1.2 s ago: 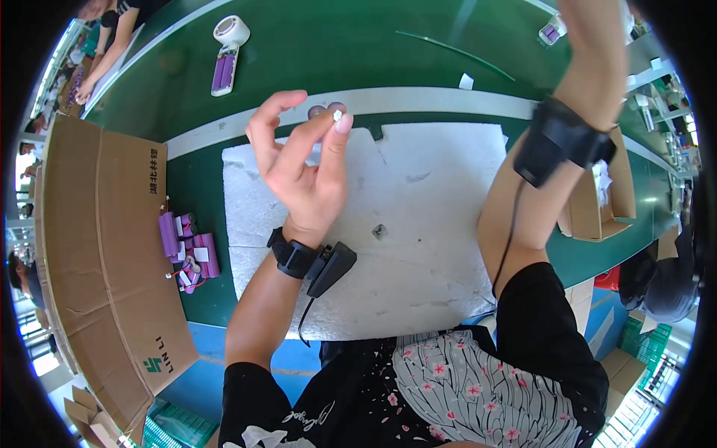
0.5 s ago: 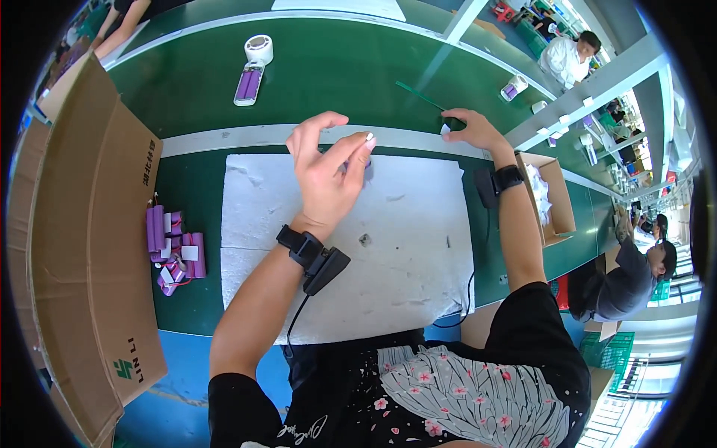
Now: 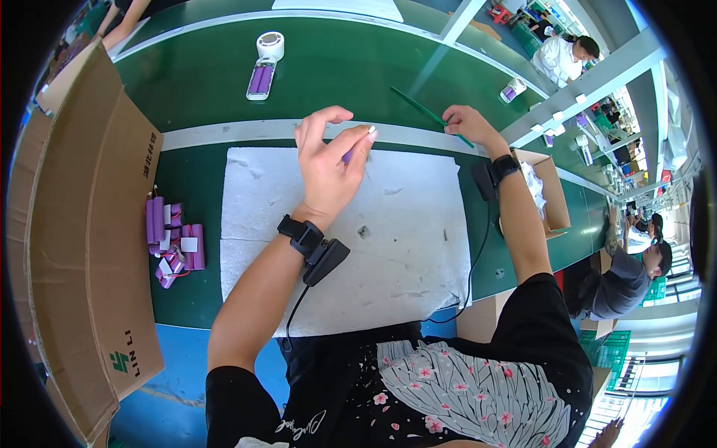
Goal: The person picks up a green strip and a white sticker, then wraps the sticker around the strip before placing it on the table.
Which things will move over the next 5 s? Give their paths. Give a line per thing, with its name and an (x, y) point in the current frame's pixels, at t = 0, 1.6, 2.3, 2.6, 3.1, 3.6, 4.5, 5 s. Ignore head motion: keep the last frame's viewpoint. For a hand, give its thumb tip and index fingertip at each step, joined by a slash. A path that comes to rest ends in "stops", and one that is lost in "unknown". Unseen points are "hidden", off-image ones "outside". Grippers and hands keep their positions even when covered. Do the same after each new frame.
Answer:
green plastic strip: (432, 115) (423, 137) (394, 135) (388, 145) (394, 143) (400, 144) stops
white sticker: hidden (394, 182) (383, 171) (361, 174) (363, 174) (373, 174) stops
purple battery pack with wire: (350, 156) (377, 225) stops
left hand: (373, 139)/(368, 132) (403, 173)/(399, 181) (403, 171)/(404, 169) (388, 170)/(388, 173) (390, 171)/(386, 176) (396, 172)/(393, 172) stops
right hand: (449, 130)/(447, 122) (415, 176)/(408, 169) (411, 179)/(404, 167) (402, 182)/(400, 167) (399, 190)/(398, 176) (399, 191)/(397, 167) stops

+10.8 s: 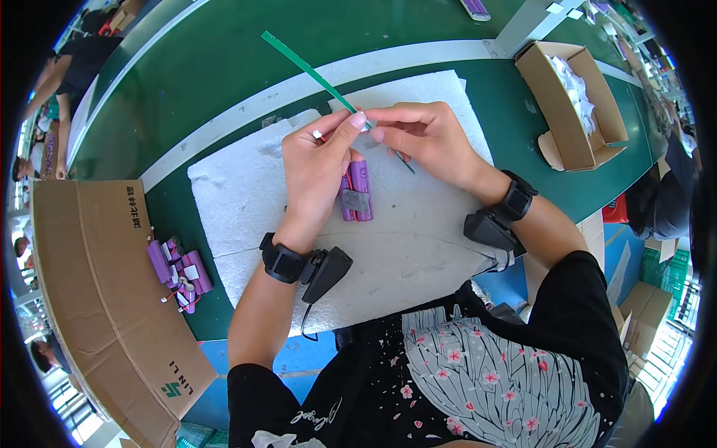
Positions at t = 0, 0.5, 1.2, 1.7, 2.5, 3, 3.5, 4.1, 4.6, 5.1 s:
green plastic strip: (337, 96) (338, 97) (337, 97) (337, 96) (337, 98) (328, 96) (324, 100) (325, 98) (328, 89) (321, 93)
left hand: (361, 115)/(361, 113) (358, 117)/(361, 114) (364, 121)/(366, 111) (368, 121)/(368, 112) (362, 118)/(362, 113) (361, 119)/(361, 115) (369, 124)/(366, 121) (372, 128)/(370, 120) (379, 127)/(373, 116) (375, 127)/(372, 123)
right hand: (379, 136)/(364, 114) (379, 134)/(367, 115) (380, 128)/(375, 118) (382, 128)/(374, 120) (382, 134)/(372, 118) (383, 132)/(372, 117) (384, 128)/(373, 118) (386, 125)/(375, 124) stops

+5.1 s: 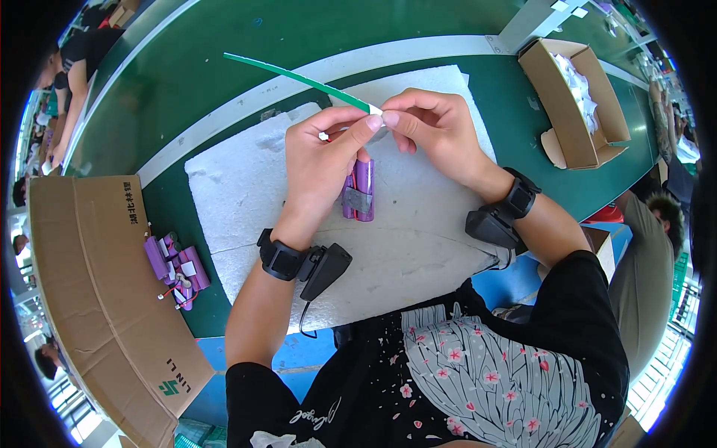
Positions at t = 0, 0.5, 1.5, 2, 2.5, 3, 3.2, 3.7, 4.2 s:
green plastic strip: (320, 86) (321, 83) (320, 84) (318, 85) (323, 87) (331, 92) stops
white sticker: (375, 112) (376, 111) (375, 110) (373, 110) (353, 100) (326, 92) (311, 86) (283, 81) (310, 87)
purple battery pack with wire: (358, 190) (359, 192) (358, 190) (359, 191) (353, 186) (343, 183) stops
left hand: (375, 121)/(372, 117) (376, 120)/(372, 116) (374, 120)/(373, 115) (372, 119)/(371, 115) (347, 108)/(348, 103) (323, 98)/(324, 93) (303, 93)/(308, 88) (270, 87)/(280, 81) (302, 94)/(310, 87)

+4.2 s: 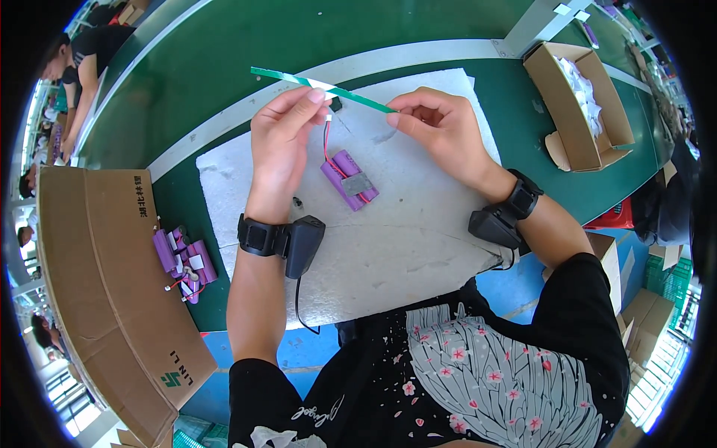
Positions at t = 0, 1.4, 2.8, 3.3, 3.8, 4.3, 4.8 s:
green plastic strip: (345, 94) (334, 96) (333, 97) (334, 94) (337, 96) (340, 97) (330, 97)
white sticker: (320, 87) (374, 112) (371, 112) (362, 106) (299, 87) (290, 88) (359, 108)
left hand: (313, 94)/(320, 87) (371, 119)/(370, 117) (366, 121)/(369, 115) (355, 117)/(358, 109) (287, 98)/(299, 91) (279, 97)/(292, 90) (350, 117)/(353, 110)

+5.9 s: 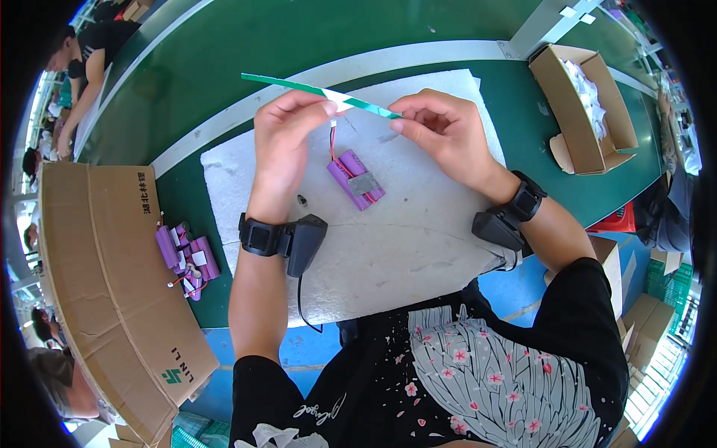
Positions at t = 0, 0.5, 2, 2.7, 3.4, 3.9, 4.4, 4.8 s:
white sticker: (336, 99) (292, 87) (365, 108) (319, 91) (270, 84) (269, 81) (285, 83) (303, 85)
left hand: (327, 106)/(331, 97) (278, 93)/(290, 88) (357, 114)/(364, 113) (313, 99)/(322, 95) (260, 90)/(271, 84) (258, 89)/(269, 83) (274, 90)/(286, 84) (291, 92)/(301, 86)

